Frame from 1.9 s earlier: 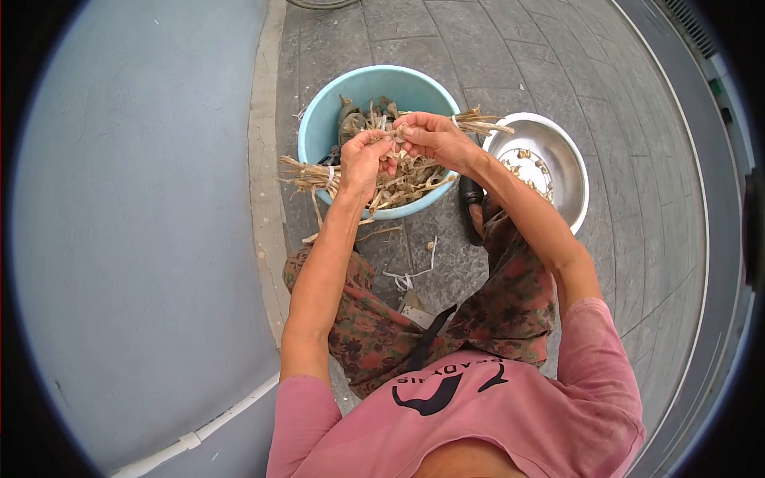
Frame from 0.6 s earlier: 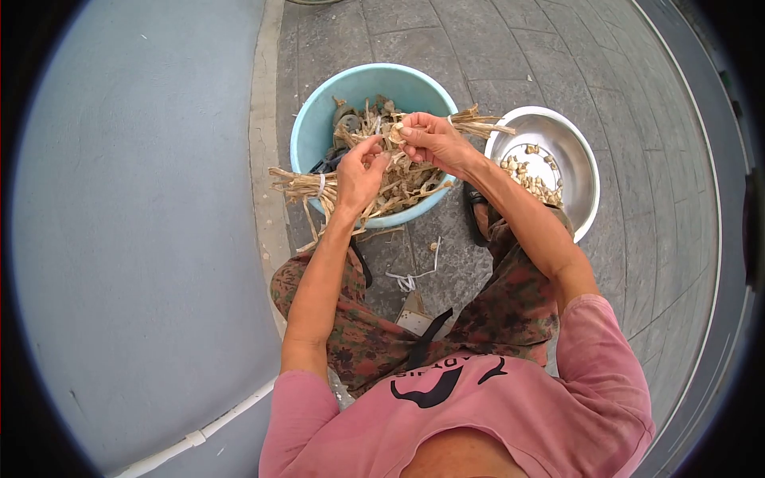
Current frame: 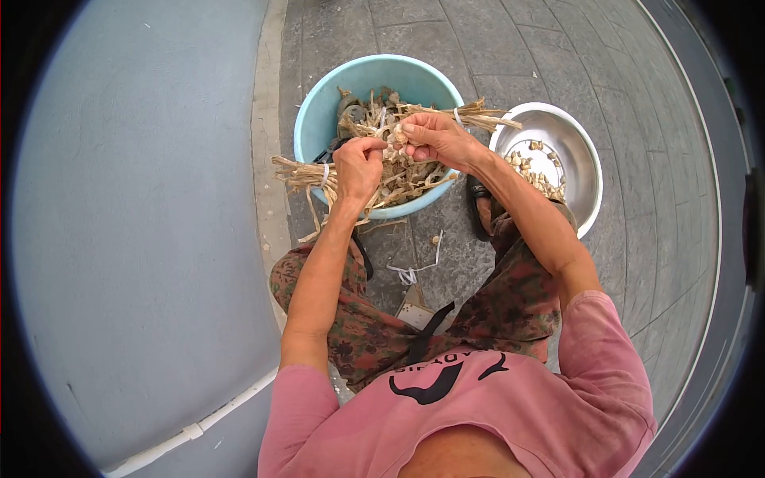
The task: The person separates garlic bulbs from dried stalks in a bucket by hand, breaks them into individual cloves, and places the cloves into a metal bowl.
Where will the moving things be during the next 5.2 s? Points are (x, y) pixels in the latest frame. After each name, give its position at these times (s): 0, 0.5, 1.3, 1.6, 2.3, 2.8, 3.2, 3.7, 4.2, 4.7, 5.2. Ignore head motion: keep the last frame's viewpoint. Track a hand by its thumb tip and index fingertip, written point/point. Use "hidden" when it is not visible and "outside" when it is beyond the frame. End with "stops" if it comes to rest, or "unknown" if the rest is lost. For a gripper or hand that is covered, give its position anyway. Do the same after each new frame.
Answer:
tied bundle of dried garlic stalks: (454, 115) (454, 115) (454, 115) (425, 138) (420, 104) (415, 132) (405, 127) (424, 113) (434, 125) (437, 125) (445, 126)
large garlic bulb: hidden hidden hidden hidden (372, 110) (380, 166) (379, 158) (378, 161) (379, 161) (356, 135) (359, 126)
left hand: (379, 147)/(378, 134) (392, 142)/(392, 136) (390, 173)/(385, 169) (375, 164)/(373, 157) (368, 155)/(364, 148) (383, 173)/(369, 151) (389, 169)/(373, 153) (386, 171)/(372, 144) (396, 164)/(380, 160) (362, 122)/(359, 124) (347, 105)/(359, 117)
right hand: (406, 126)/(402, 135) (400, 146)/(394, 131) (527, 161)/(525, 155) (452, 134)/(441, 118) (444, 109)/(422, 91) (439, 137)/(419, 130) (401, 135)/(379, 118) (391, 157)/(382, 150) (393, 164)/(391, 158) (372, 136)/(369, 135) (378, 127)/(375, 123)

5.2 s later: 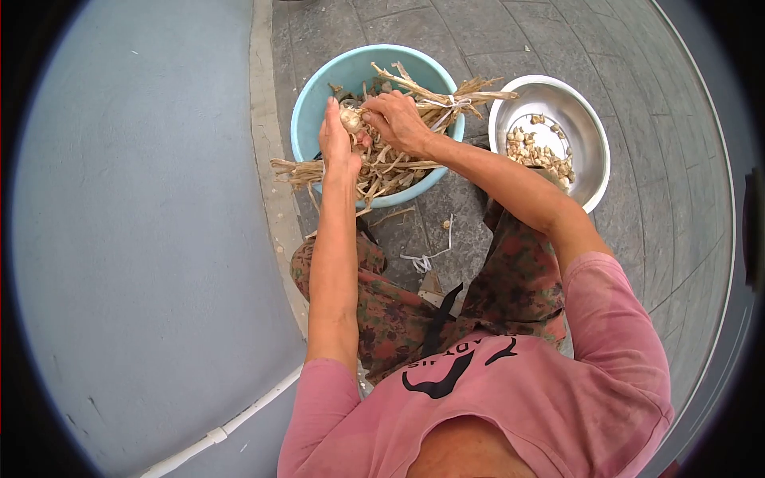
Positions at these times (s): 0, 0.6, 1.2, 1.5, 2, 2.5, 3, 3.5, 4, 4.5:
large garlic bulb: (350, 118) (352, 125) (318, 138) (347, 129) (378, 126) (374, 133) (374, 128) (367, 130) (365, 133) (360, 140)
left hand: (334, 99)/(349, 109) (361, 114)/(354, 110) (295, 125)/(315, 121) (339, 117)/(342, 106) (375, 134)/(369, 122) (378, 137)/(369, 123) (370, 132)/(370, 123) (353, 128)/(362, 123) (339, 128)/(352, 123) (375, 141)/(366, 132)
right hand: (368, 117)/(365, 113) (371, 129)/(371, 129) (371, 160)/(365, 150) (367, 134)/(356, 117) (382, 149)/(370, 114) (383, 148)/(370, 122) (379, 143)/(369, 120) (377, 132)/(369, 120) (379, 139)/(374, 121) (386, 161)/(382, 145)

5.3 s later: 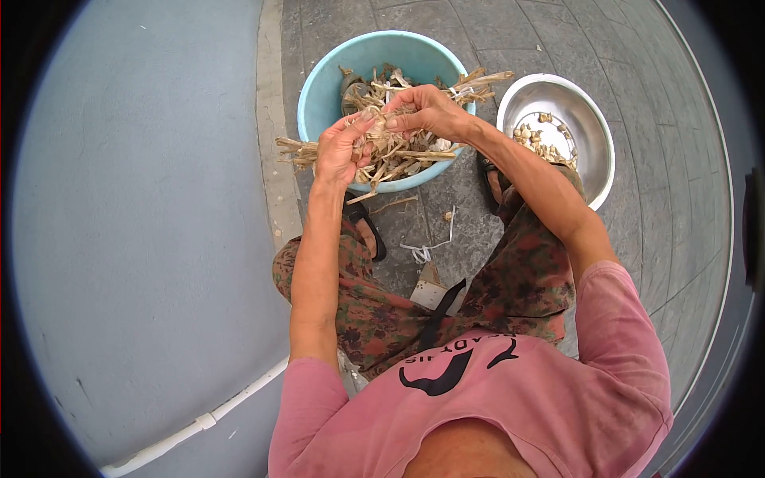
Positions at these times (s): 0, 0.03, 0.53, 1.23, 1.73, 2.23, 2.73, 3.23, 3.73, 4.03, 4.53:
large garlic bulb: (374, 129) (375, 129) (355, 120) (373, 114) (376, 121) (386, 117) (391, 123) (381, 123) (389, 114) stops
left hand: (370, 116)/(372, 113) (369, 116)/(371, 113) (350, 113)/(352, 108) (379, 116)/(375, 106) (362, 113)/(362, 113) (376, 120)/(376, 112) (368, 123)/(370, 123) (396, 135)/(369, 100) (372, 117)/(373, 112) (363, 115)/(368, 115) (350, 114)/(358, 115)
right hand: (389, 125)/(385, 119) (389, 124)/(385, 117) (394, 142)/(386, 124) (386, 105)/(372, 102) (390, 117)/(369, 107) (394, 111)/(381, 107) (392, 109)/(375, 111) (382, 125)/(379, 123) (385, 114)/(383, 105) (384, 127)/(380, 111) (384, 118)/(372, 104)

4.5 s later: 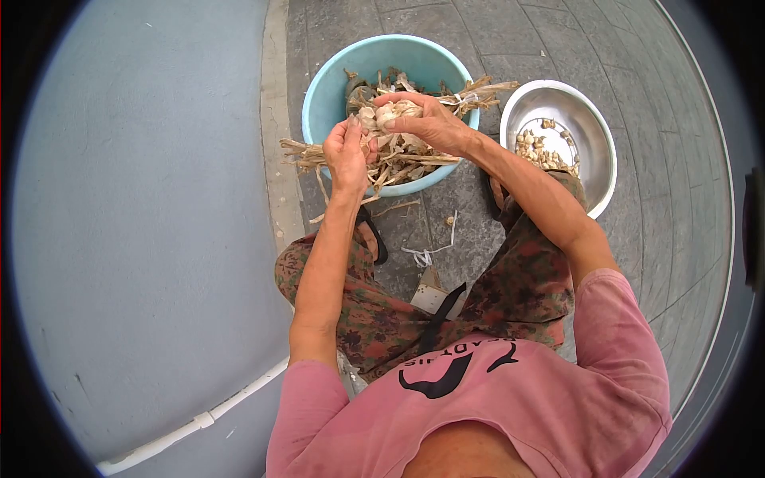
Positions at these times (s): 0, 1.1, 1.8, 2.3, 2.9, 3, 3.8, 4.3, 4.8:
tied bundle of dried garlic stalks: (445, 102) (445, 102) (445, 102) (445, 102) (445, 102) (445, 102) (430, 109) (426, 107) (430, 91)
large garlic bulb: (392, 116) (395, 119) (417, 114) (411, 123) (498, 99) (526, 116) hidden hidden hidden
left hand: (355, 118)/(363, 120) (370, 129)/(371, 130) (380, 125)/(379, 115) (394, 133)/(390, 130) (382, 141)/(374, 126) (390, 141)/(383, 126) (391, 153)/(397, 144) (375, 152)/(379, 133) (371, 144)/(372, 127)
right hand: (388, 124)/(377, 109) (392, 135)/(382, 113) (407, 116)/(403, 114) (396, 126)/(399, 128) (490, 79)/(484, 87) (520, 96)/(514, 104) (439, 137)/(434, 136) (426, 103)/(417, 87) (430, 99)/(424, 84)

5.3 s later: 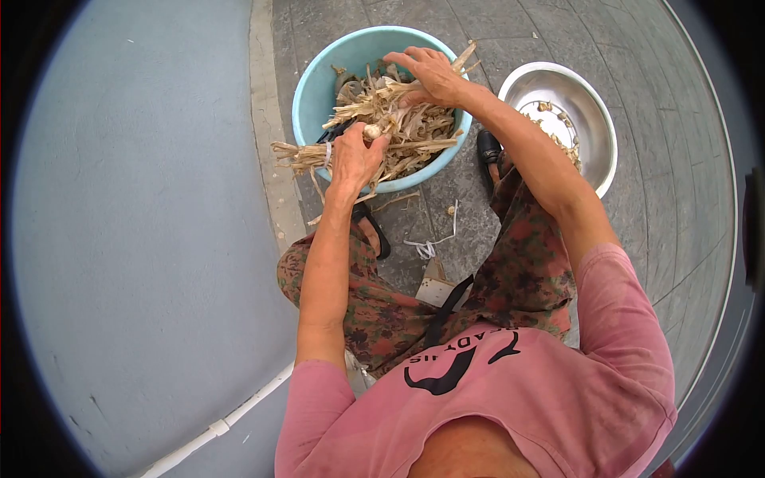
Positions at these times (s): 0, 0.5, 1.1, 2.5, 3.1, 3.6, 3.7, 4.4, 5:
tied bundle of dried garlic stalks: (409, 93) (433, 94) (433, 90) (417, 97) (417, 91) (411, 87) (411, 85) (431, 89) (437, 94)
small white garlic bulb: (372, 131) (378, 129) (347, 118) (358, 139) (349, 144) (340, 136) (340, 137) (346, 115) (352, 97)
left hand: (381, 141)/(370, 133) (381, 133)/(373, 118) (343, 108)/(353, 119) (362, 133)/(357, 125) (350, 129)/(360, 132) (342, 122)/(349, 120) (343, 124)/(349, 122) (356, 112)/(357, 109) (341, 111)/(347, 102)
right hand: (400, 85)/(395, 64) (390, 130)/(378, 122) (357, 122)/(364, 122) (359, 142)/(355, 137) (368, 136)/(369, 132) (366, 129)/(367, 124) (368, 131)/(370, 126) (369, 120)/(372, 113) (368, 101)/(372, 99)

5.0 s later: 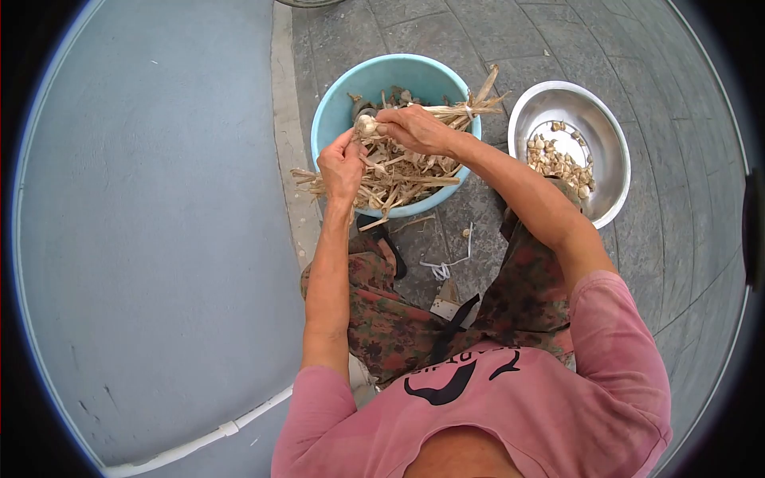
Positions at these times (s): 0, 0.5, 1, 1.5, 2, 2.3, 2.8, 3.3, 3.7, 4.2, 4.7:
small white garlic bulb: (367, 125) (362, 129) (362, 140) (373, 138) (388, 144) (379, 145) (365, 147) (364, 117) (367, 121) (367, 109) (368, 125)
left hand: (356, 139)/(363, 130) (362, 133)/(357, 122) (348, 137)/(364, 148) (361, 138)/(369, 140) (394, 148)/(392, 130) (380, 140)/(388, 141) (355, 136)/(363, 134) (368, 128)/(374, 118) (364, 125)/(374, 131) (372, 119)/(380, 127) (376, 124)/(380, 122)
right hand: (381, 130)/(385, 128) (375, 131)/(376, 121) (376, 140)/(382, 140) (389, 137)/(388, 130) (403, 141)/(403, 138) (398, 143)/(401, 145) (383, 148)/(391, 148) (375, 125)/(373, 140) (379, 130)/(384, 148) (383, 114)/(388, 115) (388, 130)/(393, 128)

